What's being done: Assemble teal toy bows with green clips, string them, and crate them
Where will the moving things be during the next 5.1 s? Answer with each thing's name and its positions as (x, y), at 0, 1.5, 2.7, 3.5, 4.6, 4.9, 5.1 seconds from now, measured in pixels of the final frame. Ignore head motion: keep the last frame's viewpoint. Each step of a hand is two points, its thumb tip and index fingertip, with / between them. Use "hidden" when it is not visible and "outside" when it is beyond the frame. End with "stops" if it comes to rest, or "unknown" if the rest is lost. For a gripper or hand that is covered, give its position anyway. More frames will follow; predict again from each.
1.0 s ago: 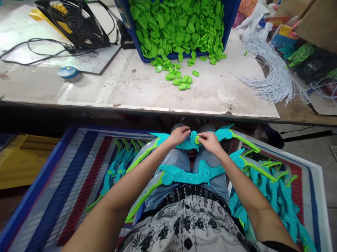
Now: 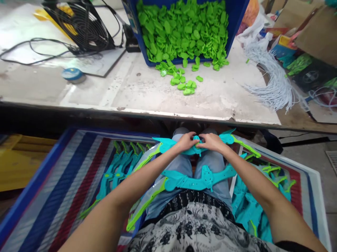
teal toy bow with green tips: (196, 146) (198, 141) (201, 138) (198, 144) (197, 148) stops
small green clip: hidden (192, 95) (192, 95) (192, 95) (210, 178) stops
left hand: (198, 141)/(198, 137) (206, 134)/(197, 137) (200, 142)/(197, 136) (196, 147)/(202, 141) (212, 167)/(209, 172) (214, 176)/(209, 172) (213, 176)/(209, 173)
right hand: (197, 143)/(198, 137) (204, 133)/(200, 125) (197, 143)/(201, 135) (205, 124)/(201, 122) (213, 176)/(211, 178) (211, 177)/(210, 179) (210, 180)/(215, 172)

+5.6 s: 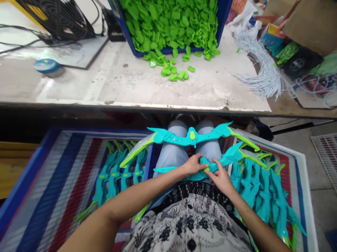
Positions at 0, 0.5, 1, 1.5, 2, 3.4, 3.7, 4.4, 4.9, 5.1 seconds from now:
teal toy bow with green tips: (205, 167) (204, 168) (199, 161) (198, 162) (198, 163) (200, 157) (201, 157) (201, 155) (190, 167) (190, 168)
small green clip: (206, 169) (206, 170) (201, 163) (199, 165) (201, 165) hidden hidden hidden (190, 166) (191, 168)
left hand: (209, 166)/(206, 161) (208, 165)/(206, 160) (203, 161)/(202, 156) (203, 161)/(202, 155) (200, 162)/(199, 152) (203, 155)/(199, 157) (202, 154)/(200, 156) (203, 160)/(199, 152) (184, 172)/(195, 165) (190, 170)/(194, 161)
right hand: (206, 170)/(211, 160) (206, 171)/(210, 160) (197, 165)/(202, 155) (199, 163)/(201, 156) (206, 144)/(204, 140) (201, 162)/(198, 162) (201, 160)/(199, 156) (198, 162)/(202, 150) (215, 154)/(213, 151) (261, 107)/(258, 107)

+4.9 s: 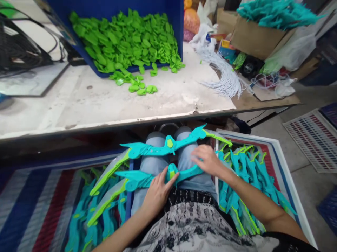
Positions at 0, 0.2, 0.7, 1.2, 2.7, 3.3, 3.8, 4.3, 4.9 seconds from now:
white bow string: hidden hidden hidden (231, 121) (225, 137) (209, 158) (187, 186) stops
white bow string: hidden hidden hidden hidden hidden hidden hidden (238, 119) (231, 121)
left hand: (166, 182)/(177, 172) (171, 178)/(174, 168) (169, 148)/(165, 138) (170, 148)/(164, 136) (242, 178)/(237, 182) unknown
right hand: (192, 156)/(190, 154) (226, 106)/(225, 105) (230, 100)/(231, 100) (234, 130)/(234, 131) (238, 176)/(236, 172) (236, 178)/(235, 165) (235, 105)/(235, 105) (236, 136)/(236, 139) (227, 138)/(225, 140)

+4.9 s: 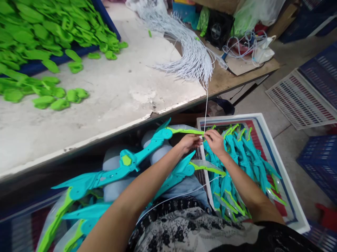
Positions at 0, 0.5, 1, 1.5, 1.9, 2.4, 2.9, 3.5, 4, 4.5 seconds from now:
teal toy bow with green tips: (128, 164) (129, 164) (136, 161) (126, 167) (130, 155) (136, 153) (133, 156) (120, 168) (91, 187) (70, 207)
white bow string: (206, 112) (208, 114) (120, 182) (159, 176) (150, 174) (65, 214) (71, 210) (82, 215) (99, 215) (92, 214)
left hand: (200, 137)/(202, 138) (193, 143)/(191, 147) (9, 216)/outside (102, 217)/(99, 216) (53, 231)/(70, 226) outside outside outside outside outside
right hand: (205, 134)/(203, 136) (204, 139)/(208, 129) (207, 136)/(210, 124) (151, 159)/(145, 150) (126, 164)/(106, 162) (132, 160)/(121, 157) (133, 159)/(121, 156) (134, 162)/(121, 159) (10, 220)/outside outside

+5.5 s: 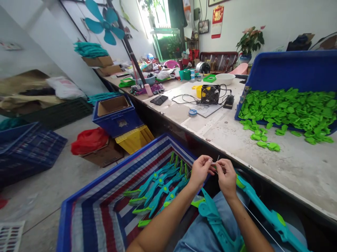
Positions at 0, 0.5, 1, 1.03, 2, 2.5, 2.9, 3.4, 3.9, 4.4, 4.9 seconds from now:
teal toy bow with green tips: (276, 223) (279, 225) (282, 227) (283, 228) (286, 229) stops
teal toy bow with green tips: (235, 244) (235, 244) (235, 244) (235, 244) (235, 244) (235, 244) outside outside outside outside outside
white bow string: (261, 224) (263, 230) (222, 161) (222, 162) outside (248, 235) stops
left hand: (215, 159)/(212, 160) (216, 162)/(214, 164) (216, 167)/(216, 167) (217, 168)/(217, 168) (219, 172)/(218, 174) (211, 176)/(212, 172) (189, 249)/(191, 246) (197, 228)/(192, 243) (185, 215)/(182, 218) (183, 197)/(181, 200) (183, 195)/(181, 189)
right hand: (217, 163)/(215, 165) (215, 164)/(211, 160) (215, 165)/(212, 167) (215, 166)/(212, 167) (220, 171)/(216, 173) (220, 171)/(218, 173) (202, 191)/(200, 190) (196, 207)/(189, 195) (204, 212)/(199, 196) stops

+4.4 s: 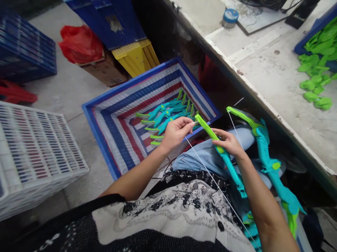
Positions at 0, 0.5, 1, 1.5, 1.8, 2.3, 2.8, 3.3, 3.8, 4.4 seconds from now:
teal toy bow with green tips: (241, 188) (239, 188) (232, 183) (217, 185) (217, 170) (225, 166) (221, 170) (219, 174) (231, 173) (243, 189)
white bow string: (219, 188) (220, 184) (213, 178) (211, 171) (206, 165) (212, 169) (216, 173) (208, 172) (204, 167) (210, 165)
left hand: (196, 124)/(193, 126) (199, 121)/(194, 117) (199, 119)/(197, 116) (209, 120)/(213, 121) (201, 115)/(201, 117) (205, 111)/(201, 115) (202, 110)/(201, 114) (201, 122)/(202, 123) (196, 129)/(199, 132) (215, 171)/(224, 171)
right hand: (211, 142)/(209, 130) (210, 142)/(208, 130) (198, 119)/(197, 122) (230, 100)/(230, 102) (200, 122)/(198, 123) (204, 112)/(200, 111) (204, 113)/(199, 112) (204, 120)/(200, 121) (200, 128)/(199, 132) (258, 162)/(270, 156)

